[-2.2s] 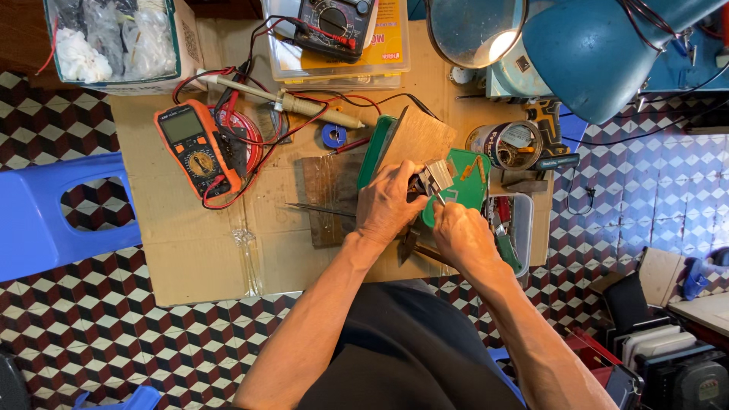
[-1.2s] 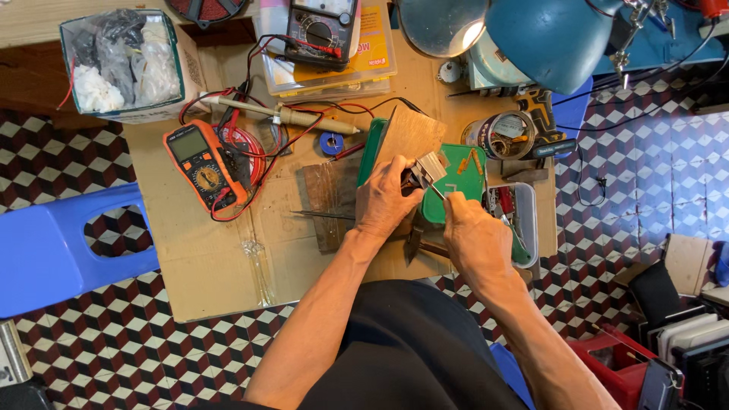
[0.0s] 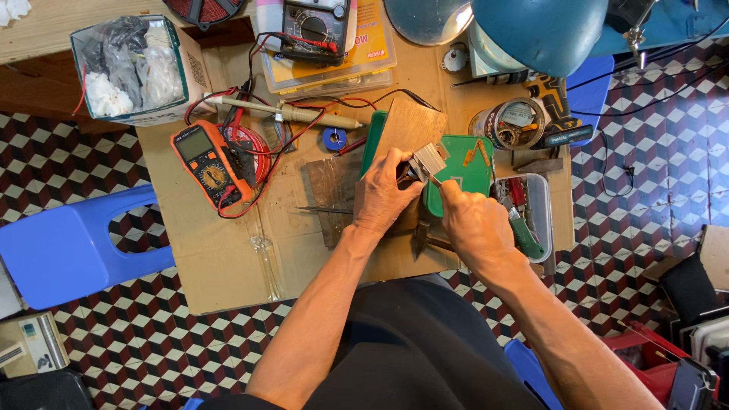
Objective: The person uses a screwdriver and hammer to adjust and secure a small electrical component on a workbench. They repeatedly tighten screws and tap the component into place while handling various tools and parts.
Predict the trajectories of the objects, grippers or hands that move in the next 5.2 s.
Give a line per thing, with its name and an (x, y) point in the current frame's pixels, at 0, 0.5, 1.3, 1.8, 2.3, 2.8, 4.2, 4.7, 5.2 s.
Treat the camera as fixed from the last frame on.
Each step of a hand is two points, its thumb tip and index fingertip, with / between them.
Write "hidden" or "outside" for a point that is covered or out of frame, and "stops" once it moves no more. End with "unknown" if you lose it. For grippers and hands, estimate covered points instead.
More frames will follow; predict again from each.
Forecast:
left hand: (424, 181)/(405, 161) (415, 153)/(404, 165) (425, 156)/(415, 162) (413, 181)/(410, 150) (425, 178)/(408, 153) (426, 181)/(412, 154) (422, 179)/(406, 154) stops
right hand: (444, 191)/(452, 196) (446, 191)/(449, 192) (445, 192)/(449, 196) (443, 192)/(449, 196) (442, 194)/(445, 168) (443, 199)/(434, 166) (448, 201)/(439, 180) (443, 196)/(434, 186) (445, 198)/(437, 190)

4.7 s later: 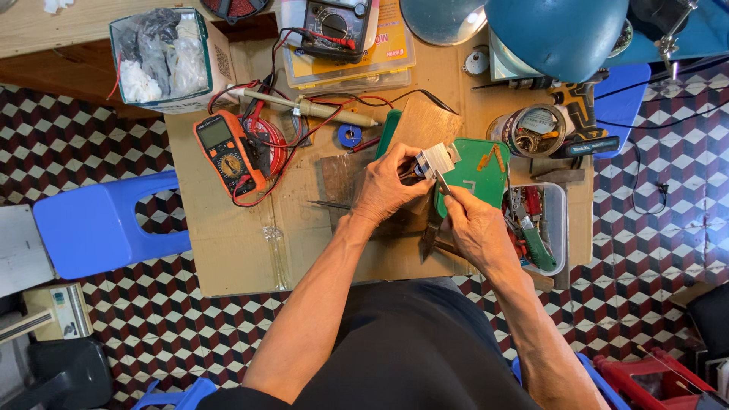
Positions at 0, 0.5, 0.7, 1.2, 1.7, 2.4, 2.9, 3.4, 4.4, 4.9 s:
small laminated transformer with wires: (433, 162) (432, 163) (431, 164) (425, 154) (420, 151) (422, 167) (422, 171) (426, 165) (432, 155) (430, 155)
thin-bladed knife with orange handle: (452, 202) (453, 201) (458, 200) (476, 203) (483, 218) (478, 212) (455, 175) (454, 172) (447, 196) (444, 197)
left hand: (431, 182)/(417, 155) (429, 182)/(416, 156) (428, 184)/(415, 155) (416, 186)/(397, 138) (403, 181)/(412, 105) (417, 188)/(416, 149) (422, 190)/(408, 156) (426, 185)/(414, 153) (428, 177)/(418, 143) (427, 175)/(415, 143)
right hand: (450, 199)/(442, 188) (452, 201)/(445, 192) (456, 203)/(449, 194) (472, 203)/(460, 194) (480, 221)/(468, 215) (477, 217)/(463, 206) (437, 175)/(445, 180) (437, 171)/(446, 172) (445, 199)/(439, 183) (444, 201)/(438, 187)

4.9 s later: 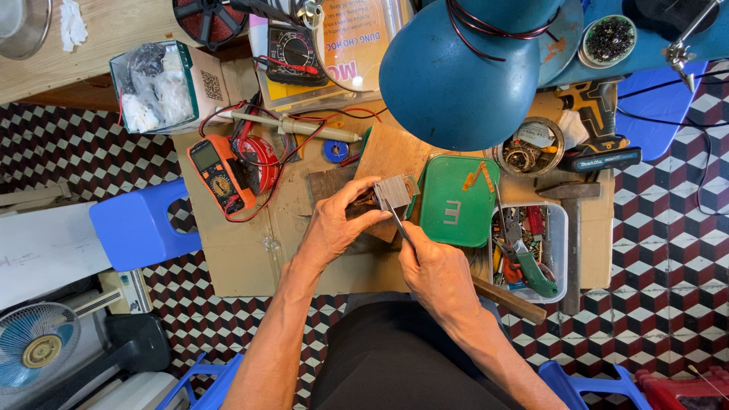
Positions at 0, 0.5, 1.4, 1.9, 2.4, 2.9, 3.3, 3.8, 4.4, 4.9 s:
small laminated transformer with wires: (391, 194) (388, 193) (390, 193) (392, 193) (394, 193) (392, 193) (390, 196) (396, 196) (399, 196) (410, 193)
thin-bladed knife with orange handle: (408, 238) (404, 237) (403, 231) (401, 226) (403, 225) (403, 226) (406, 227) (410, 225) (410, 226) (424, 220)
left hand: (387, 216)/(378, 180) (386, 215)/(377, 180) (387, 215)/(377, 179) (387, 221)/(377, 179) (389, 214)/(377, 180) (388, 213)/(376, 179) (390, 214)/(372, 184) (396, 215)/(378, 185) (398, 217)/(382, 187) (406, 209)/(387, 186)
right hand: (406, 243)/(403, 226) (404, 241)/(400, 224) (403, 244)/(405, 227) (407, 252)/(409, 221) (403, 252)/(405, 207) (406, 255)/(406, 209) (407, 245)/(411, 231) (410, 233)/(417, 230) (408, 235)/(415, 229) (429, 232)/(428, 217)

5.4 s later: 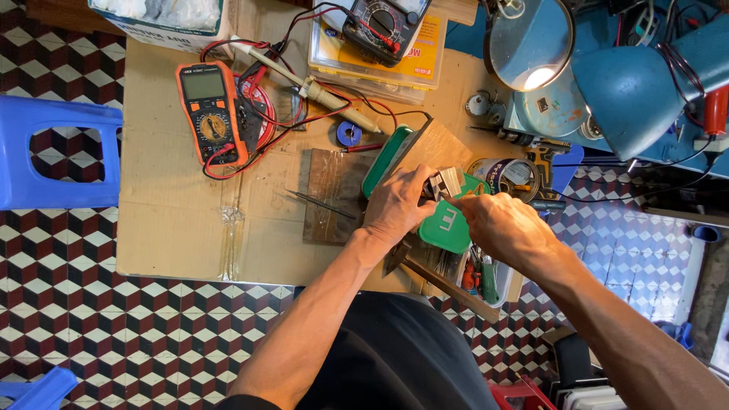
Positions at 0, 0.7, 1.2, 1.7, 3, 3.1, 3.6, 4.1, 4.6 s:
left hand: (433, 201)/(428, 174) (435, 201)/(429, 171) (432, 200)/(427, 172) (432, 198)/(430, 169) (447, 170)/(431, 179) (447, 170)/(430, 178) (447, 169)/(435, 173) (447, 172)/(426, 168) (440, 192)/(435, 166)
right hand: (468, 209)/(450, 199) (463, 203)/(452, 200) (460, 202)/(455, 206) (466, 203)/(463, 207) (467, 206)/(468, 210) (468, 204)/(466, 209) (468, 202)/(466, 209) (466, 205)/(469, 214) (472, 201)/(469, 202)

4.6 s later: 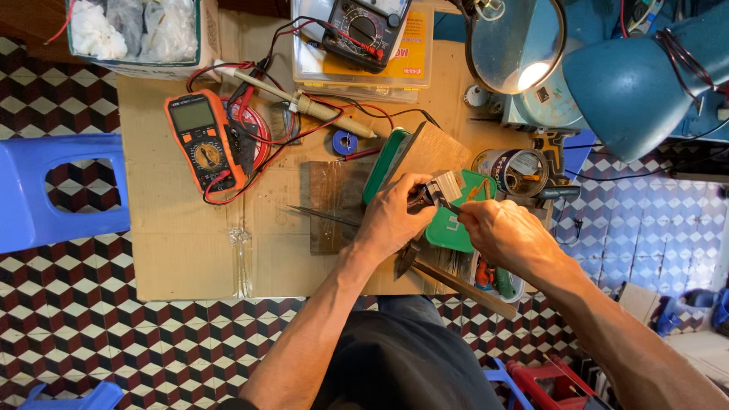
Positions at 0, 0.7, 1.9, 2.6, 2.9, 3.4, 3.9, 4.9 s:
hammer with wooden handle: (449, 279) (449, 279) (449, 279) (398, 325) (340, 295) (389, 243) (390, 240) (389, 235)
left hand: (432, 210)/(425, 183) (441, 215)/(428, 183) (438, 298)/(431, 300) (388, 300)/(389, 304) (357, 287)/(348, 278) (422, 237)/(421, 214) (422, 231)/(424, 208) (425, 225)/(424, 201)
right hand: (466, 217)/(464, 217) (464, 218)/(462, 217) (457, 223)/(454, 220) (453, 224)/(450, 222) (454, 224)/(452, 222) (454, 218)/(456, 220) (455, 219)/(454, 220) (454, 219)/(450, 215)

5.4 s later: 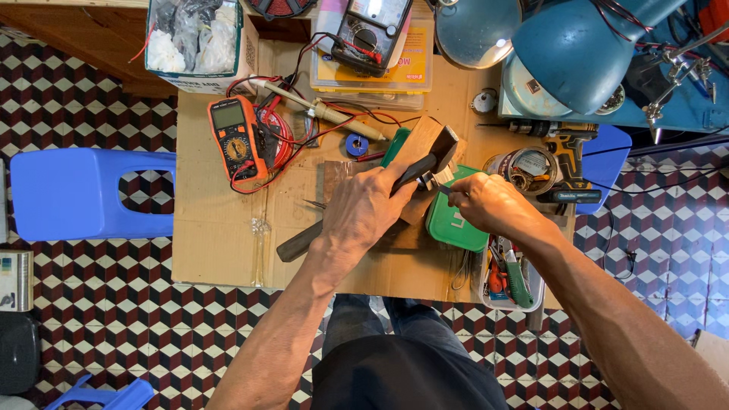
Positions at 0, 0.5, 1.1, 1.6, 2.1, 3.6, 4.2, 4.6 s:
thin-bladed knife with orange handle: (451, 194) (450, 194) (451, 192) (451, 194) (451, 194) (444, 202) (438, 206) (443, 201)
hammer with wooden handle: (378, 195) (374, 193) (376, 194) (378, 196) (320, 212) (276, 227) stops
left hand: (414, 185)/(412, 157) (411, 183)/(408, 159) (410, 184)/(407, 159) (413, 187)/(410, 164) (341, 208)/(331, 202) (420, 173)/(413, 158) (420, 176)/(415, 164) (421, 172)/(418, 163)
right hand: (454, 196)/(452, 197) (454, 197)/(452, 200) (455, 197)/(452, 196) (455, 197)/(453, 197) (453, 199)/(452, 197) (450, 215)/(448, 207) (449, 223)/(447, 210) (452, 212)/(449, 203)

